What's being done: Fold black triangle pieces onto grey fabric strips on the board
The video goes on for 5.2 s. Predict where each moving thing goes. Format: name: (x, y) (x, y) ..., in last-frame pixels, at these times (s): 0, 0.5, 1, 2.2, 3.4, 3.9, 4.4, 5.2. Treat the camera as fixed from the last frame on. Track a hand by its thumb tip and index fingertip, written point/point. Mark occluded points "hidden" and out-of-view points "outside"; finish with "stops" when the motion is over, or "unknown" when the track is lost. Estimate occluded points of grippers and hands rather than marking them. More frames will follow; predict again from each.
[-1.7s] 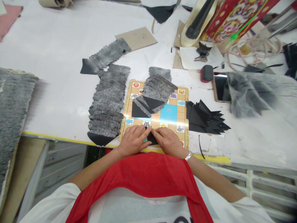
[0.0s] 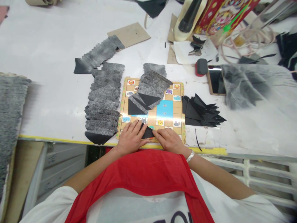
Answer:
black triangle piece with grey edge: (147, 132) (149, 131) (148, 131) (147, 133) (159, 128) hidden hidden hidden
black triangle piece with grey edge: (135, 107) (135, 107) (135, 107) (135, 107) (135, 107) (147, 121) (146, 127) (145, 128)
left hand: (149, 140)/(147, 125) (155, 146)/(153, 127) (154, 147)/(156, 130) (148, 144)/(148, 124) (151, 141)/(146, 123) (147, 133)/(147, 127) (141, 132)/(142, 125) (142, 132)/(139, 122)
right hand: (158, 137)/(153, 132) (158, 138)/(155, 133) (161, 139)/(158, 135) (163, 144)/(159, 137) (175, 128)/(175, 130) (157, 122)/(154, 118) (143, 122)/(148, 121) (146, 127)/(142, 122)

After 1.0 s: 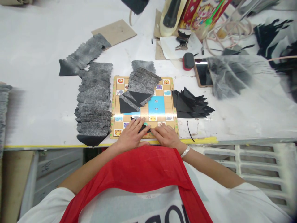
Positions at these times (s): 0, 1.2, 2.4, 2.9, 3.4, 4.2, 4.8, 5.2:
black triangle piece with grey edge: (142, 127) (141, 130) (151, 123) hidden hidden hidden hidden hidden
black triangle piece with grey edge: (127, 105) (127, 105) (127, 105) (139, 118) (140, 124) (139, 125) (137, 125) (140, 125)
left hand: (148, 142)/(149, 126) (142, 140)/(140, 120) (144, 137)/(138, 120) (140, 129)/(139, 124) (134, 129)/(134, 122) (135, 129)/(132, 119) (135, 127)/(128, 114) (137, 129)/(134, 116)
right hand: (154, 134)/(151, 131) (157, 138)/(153, 132) (166, 122)/(167, 124) (149, 118)/(145, 114) (136, 119)/(140, 117) (138, 124)/(134, 119) (136, 123)/(134, 119) (147, 127)/(142, 123)

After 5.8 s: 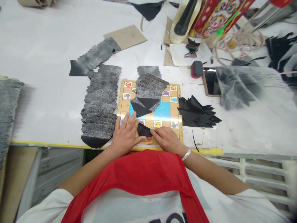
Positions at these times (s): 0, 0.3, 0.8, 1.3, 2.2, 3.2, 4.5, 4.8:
black triangle piece with grey edge: (144, 130) (147, 131) (146, 130) (146, 130) (147, 130) (166, 119) hidden (175, 109)
black triangle piece with grey edge: (139, 110) (139, 110) (139, 110) (139, 110) (139, 110) (139, 110) (147, 101) (176, 80)
left hand: (145, 138)/(140, 120) (151, 146)/(149, 127) (151, 148)/(153, 130) (152, 149)/(154, 131) (151, 149)/(151, 128) (150, 128)/(145, 118) (149, 109)/(147, 106) (151, 107)/(148, 106)
right hand: (155, 136)/(152, 131) (157, 137)/(153, 132) (159, 138)/(156, 134) (163, 136)/(159, 131) (159, 142)/(156, 134) (172, 120)/(171, 119) (157, 99)/(156, 101) (188, 81)/(186, 86)

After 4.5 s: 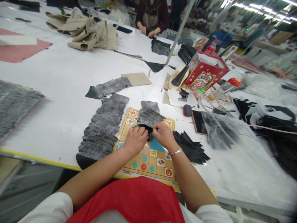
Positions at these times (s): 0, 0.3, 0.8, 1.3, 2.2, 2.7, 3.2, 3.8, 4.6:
black triangle piece with grey edge: (146, 129) (171, 118) (145, 161) (144, 161) (142, 161) (142, 163) (138, 160) (140, 160) (144, 161)
left hand: (147, 137)/(146, 134) (149, 136)/(147, 135) (142, 135)/(144, 134) (139, 153)/(140, 150) (136, 166)/(138, 157) (138, 166)/(138, 153) (136, 163)/(134, 148) (138, 165)/(138, 152) (148, 178)/(148, 156)
right hand: (155, 130)/(154, 132) (180, 122)/(178, 125) (151, 168)/(151, 168) (144, 157)/(146, 152) (144, 160)/(140, 154) (143, 162)/(140, 155) (140, 161)/(138, 155) (148, 163)/(144, 158) (154, 168)/(151, 162)

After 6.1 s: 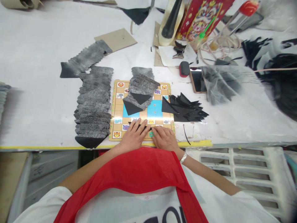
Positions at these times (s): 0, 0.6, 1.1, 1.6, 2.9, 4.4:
black triangle piece with grey edge: (167, 106) (167, 106) (167, 106) (174, 100) hidden hidden
black triangle piece with grey edge: (143, 128) (141, 131) (182, 108) hidden hidden hidden
black triangle piece with grey edge: (132, 107) (132, 107) (132, 107) (132, 107) (108, 95) (132, 129)
left hand: (147, 142)/(149, 126) (141, 142)/(137, 123) (142, 137)/(138, 121) (136, 123)/(134, 114) (99, 97)/(102, 97) (128, 132)/(126, 124)
right hand: (153, 136)/(151, 129) (150, 130)/(152, 130) (179, 109)/(177, 109) (168, 105)/(167, 105) (140, 114)/(138, 111) (131, 127)/(129, 123)

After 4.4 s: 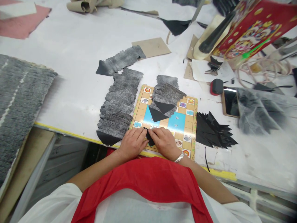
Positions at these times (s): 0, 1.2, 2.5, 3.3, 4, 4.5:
black triangle piece with grey edge: (150, 137) (154, 138) (155, 138) (154, 137) (152, 135) (158, 139)
left hand: (147, 140)/(146, 131) (150, 142)/(150, 131) (161, 157)/(163, 138) (162, 159)/(164, 140) (165, 162)/(166, 140) (159, 156)/(156, 132)
right hand: (151, 136)/(149, 131) (161, 141)/(157, 135) (170, 148)/(166, 143) (169, 151)/(166, 143) (174, 152)/(170, 144) (168, 154)/(166, 145)

